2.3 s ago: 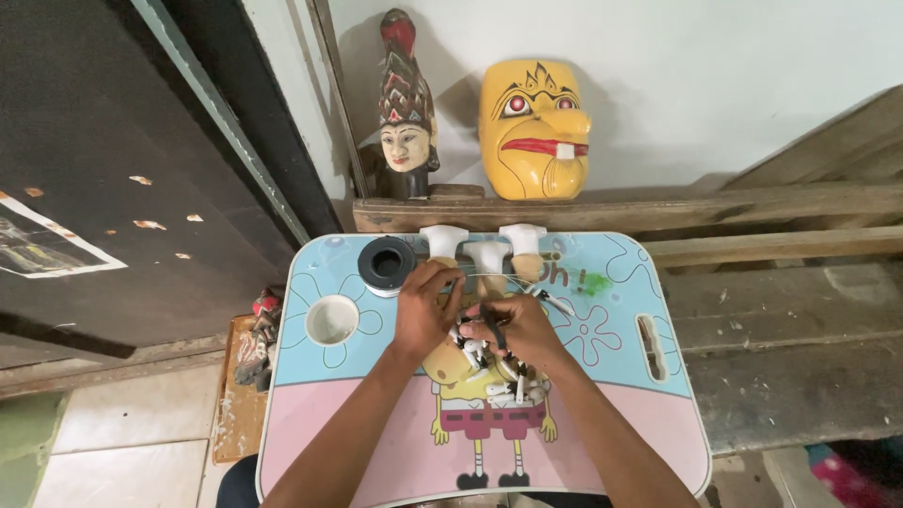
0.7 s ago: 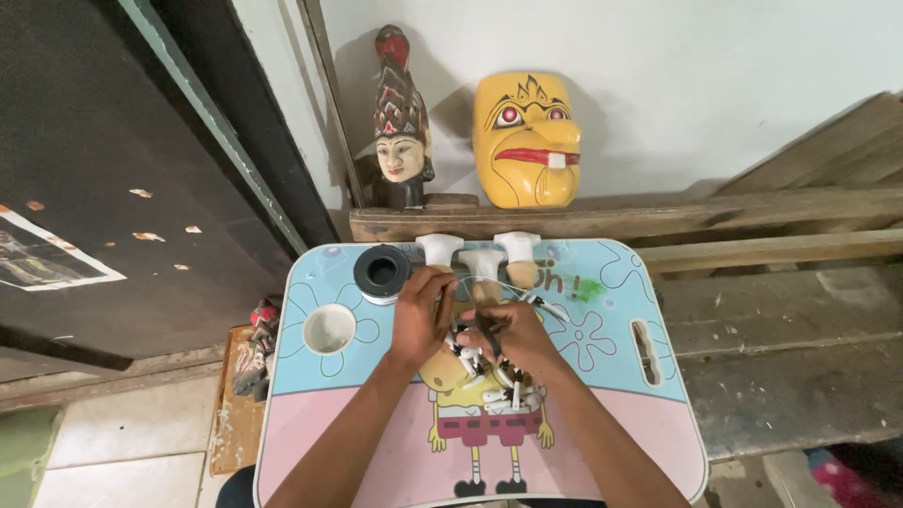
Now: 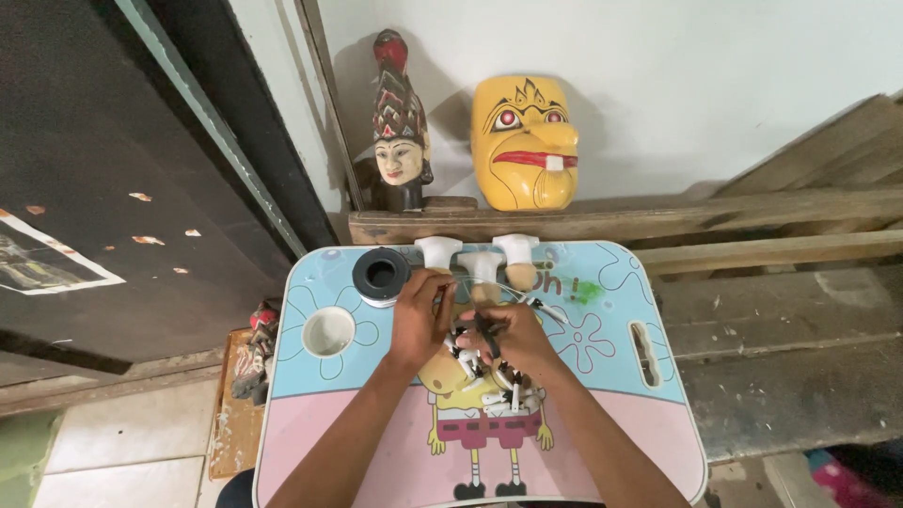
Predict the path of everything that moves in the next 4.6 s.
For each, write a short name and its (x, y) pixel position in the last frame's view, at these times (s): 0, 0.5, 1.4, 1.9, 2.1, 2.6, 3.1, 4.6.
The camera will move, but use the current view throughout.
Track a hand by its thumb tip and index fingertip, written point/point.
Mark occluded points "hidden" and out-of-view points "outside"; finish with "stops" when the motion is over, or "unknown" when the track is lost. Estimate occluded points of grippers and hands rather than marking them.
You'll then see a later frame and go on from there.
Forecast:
black-handled scissors: (481, 325) (503, 304) (528, 290) (556, 275) (561, 273) (561, 274) (572, 271) (487, 323)
left hand: (454, 284)/(455, 284) (471, 302)/(475, 301) (464, 300)/(474, 297) (459, 291)/(462, 289) stops
right hand: (458, 346)/(461, 321) (476, 308)/(488, 287) (513, 292)/(519, 278) (539, 283)/(545, 269) (542, 281)/(549, 268) (543, 280)/(550, 268) (553, 275)/(562, 262) (463, 340)/(466, 319)

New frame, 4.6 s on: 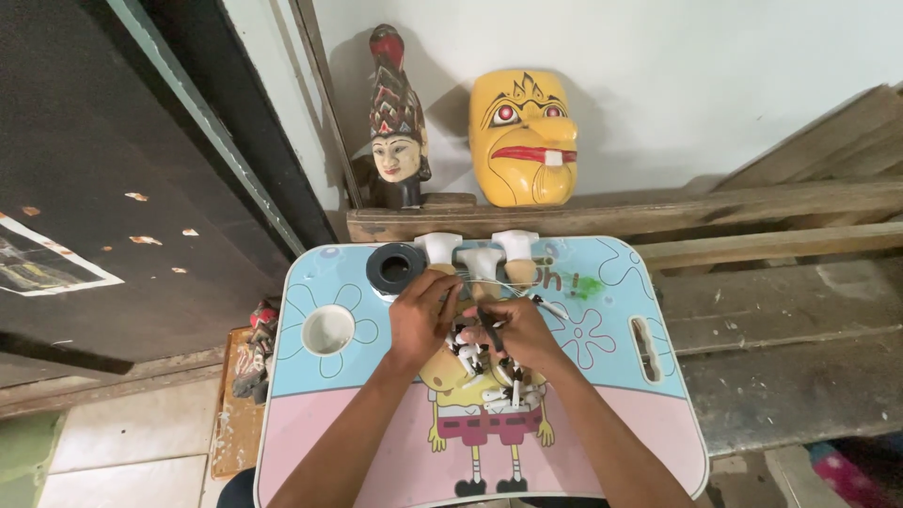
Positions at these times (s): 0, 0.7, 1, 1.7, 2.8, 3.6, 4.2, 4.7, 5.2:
black-handled scissors: (487, 320) (484, 318) (484, 318) (484, 321) (483, 324) (481, 324) (481, 323) (501, 303) (507, 300)
white string: (494, 282) (489, 280) (490, 280) (489, 282) (485, 278) (487, 281) (488, 282) (474, 288) (474, 292)
left hand: (459, 285)/(460, 284) (456, 284)/(458, 280) (458, 283)/(460, 281) (457, 285)/(459, 284) (455, 283)/(456, 282) (453, 282)/(456, 281) (454, 283)/(457, 284) (468, 295)/(469, 293) (468, 301)/(477, 300)
right hand: (462, 338)/(465, 316) (460, 333)/(465, 316) (462, 336)/(463, 317) (461, 338)/(463, 322) (459, 343)/(464, 325) (458, 346)/(461, 321) (462, 346)/(464, 322) (472, 311)/(483, 289) (478, 305)/(488, 289)

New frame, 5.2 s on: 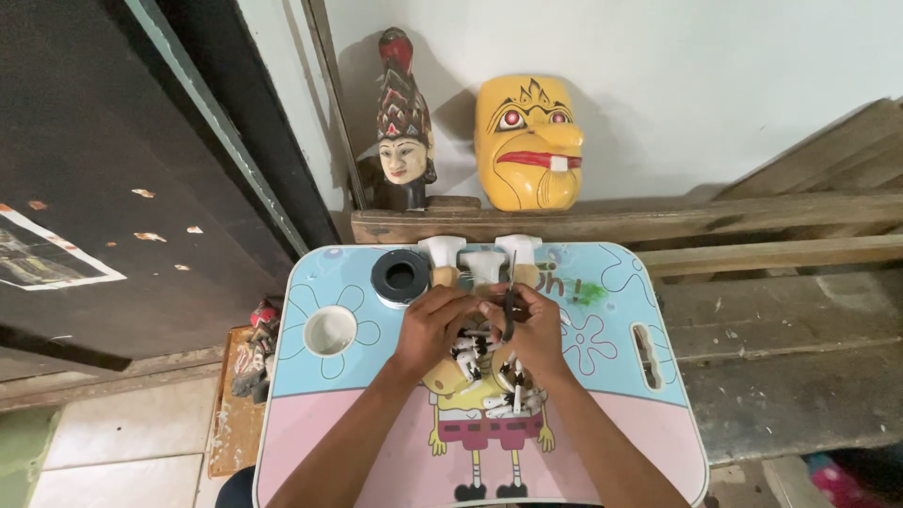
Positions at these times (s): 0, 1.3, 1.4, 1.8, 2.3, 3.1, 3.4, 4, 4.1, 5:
black-handled scissors: (509, 303) (527, 292) (532, 290) (546, 283) (558, 278) (557, 279) (558, 276) (566, 277) (539, 290) (492, 332)
white string: (477, 295) (487, 291) (488, 289) stops
left hand: (471, 304)/(480, 303) (471, 294)/(455, 287) (466, 292)/(460, 290) (459, 289)/(457, 289) (458, 286)/(458, 286) (461, 289)/(463, 289) stops
right hand: (481, 308)/(491, 292) (506, 296)/(518, 282) (513, 293)/(524, 281) (525, 286)/(536, 274) (538, 283)/(547, 269) (537, 284)/(545, 269) (539, 281)/(548, 268) (544, 279)/(555, 265) (514, 294)/(526, 272) (465, 352)/(468, 325)

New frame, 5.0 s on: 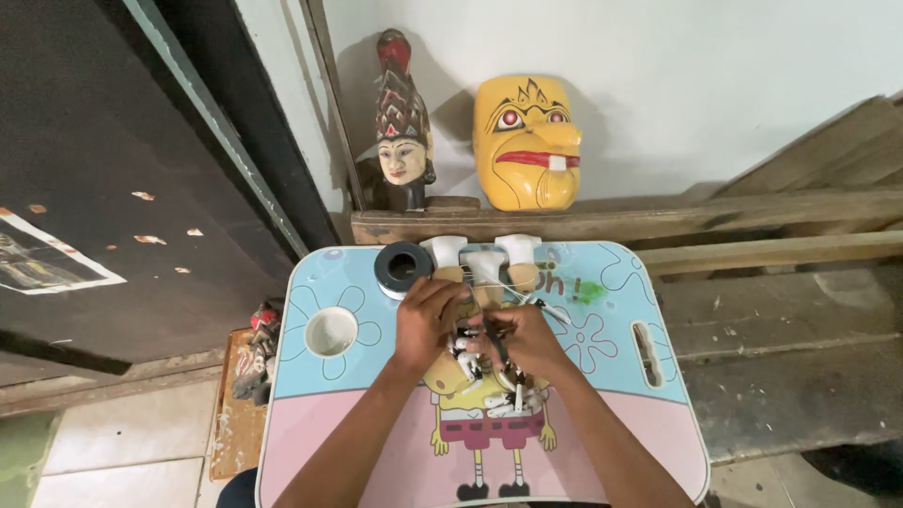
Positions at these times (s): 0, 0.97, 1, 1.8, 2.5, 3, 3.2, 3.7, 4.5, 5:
black-handled scissors: (492, 332) (492, 331) (491, 330) (489, 330) (497, 320) (499, 316) (491, 305) (581, 297) (577, 314) (575, 327)
left hand: (463, 292)/(466, 292) (463, 292)/(465, 290) (464, 293)/(466, 290) (461, 293)/(462, 290) (466, 293)/(465, 279) (506, 351)/(479, 276) (490, 339)/(467, 269) (459, 299)/(461, 272) (464, 297)/(472, 284) (469, 301)/(474, 288)
right hand: (466, 352)/(469, 326) (466, 348)/(469, 324) (466, 348)/(468, 325) (465, 347)/(470, 328) (470, 335)/(479, 308) (472, 324)/(483, 292) (484, 326)/(482, 291) (576, 318)/(582, 282) (532, 326)/(530, 315) (496, 375)/(510, 379)

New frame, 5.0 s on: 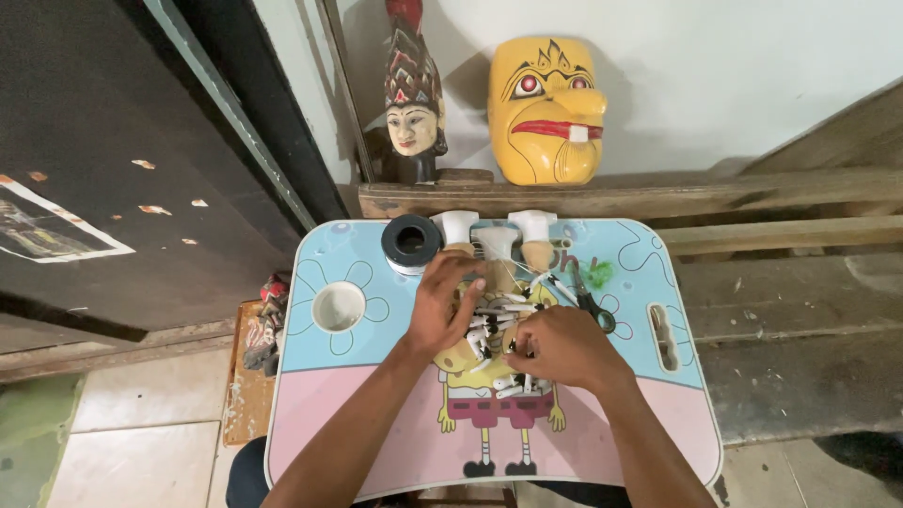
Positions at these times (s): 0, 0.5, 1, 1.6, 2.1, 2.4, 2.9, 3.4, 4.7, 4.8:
small white puppet arm piece: hidden hidden hidden hidden hidden hidden hidden (516, 312) (535, 294) (534, 296)
left hand: (481, 281)/(486, 267) (486, 288)/(487, 272) (520, 323)/(511, 283) (501, 292)/(501, 290) (500, 289)/(501, 289) (502, 293)/(508, 291) (495, 289)/(497, 281) (497, 283)/(499, 277) (505, 284)/(513, 278) (506, 285)/(513, 281)
right hand: (506, 357)/(521, 360) (515, 351)/(522, 351) (510, 306)/(506, 304) (508, 289)/(504, 289) (510, 290)/(509, 290) (512, 290)/(510, 290) (552, 276)/(546, 272) (516, 317)/(520, 308) (514, 286)/(513, 276) (514, 289)/(511, 278)

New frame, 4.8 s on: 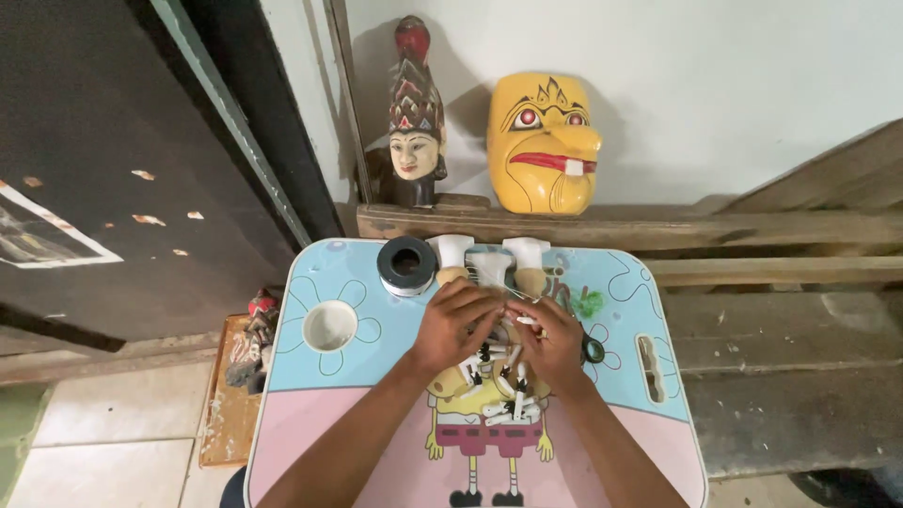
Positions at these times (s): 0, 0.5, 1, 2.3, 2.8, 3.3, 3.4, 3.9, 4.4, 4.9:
small white puppet arm piece: (526, 322) (527, 315) (528, 313) (528, 312) (527, 313) (528, 313) (529, 313) (533, 303) (510, 305) (509, 307)
right hand: (507, 314)/(504, 303) (512, 311)/(511, 304) (513, 310)/(514, 304) (512, 310)/(511, 302) (512, 311)/(509, 302) (512, 307)/(510, 300) (511, 307)/(510, 301) (537, 306)/(523, 288) (506, 318)/(510, 301) (505, 317)/(509, 299)

